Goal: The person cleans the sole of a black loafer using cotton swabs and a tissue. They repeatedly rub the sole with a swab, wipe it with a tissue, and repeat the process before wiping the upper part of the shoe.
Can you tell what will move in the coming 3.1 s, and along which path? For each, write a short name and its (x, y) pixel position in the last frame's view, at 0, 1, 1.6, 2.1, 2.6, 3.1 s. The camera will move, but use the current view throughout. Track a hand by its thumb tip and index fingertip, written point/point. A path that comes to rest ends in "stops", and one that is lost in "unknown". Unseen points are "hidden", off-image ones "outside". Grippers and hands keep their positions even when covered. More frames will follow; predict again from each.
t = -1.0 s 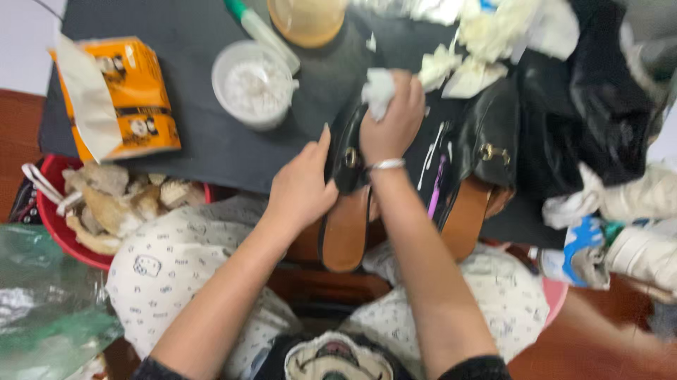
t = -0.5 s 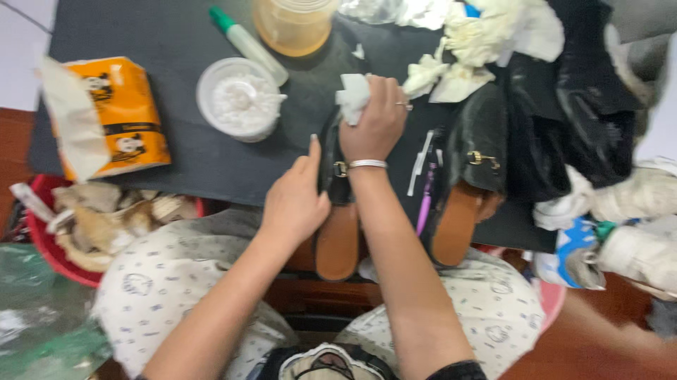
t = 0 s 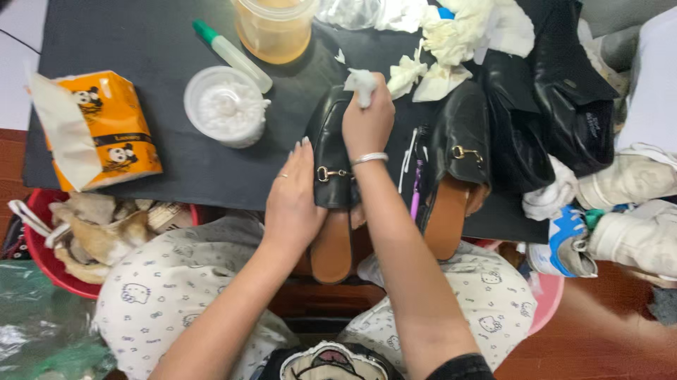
white tissue: (361, 85) (361, 84) (350, 108) (330, 110) (408, 141) (415, 133)
left hand: (324, 179)/(306, 134) (317, 182)/(316, 139) (323, 180)/(314, 141) (316, 182)/(303, 123) (321, 173)/(290, 117) (311, 189)/(293, 128)
right hand: (363, 88)/(362, 79) (363, 90)/(372, 78) (361, 107)/(366, 94) (349, 113)/(355, 97) (400, 150)/(441, 108) (433, 191)/(453, 142)

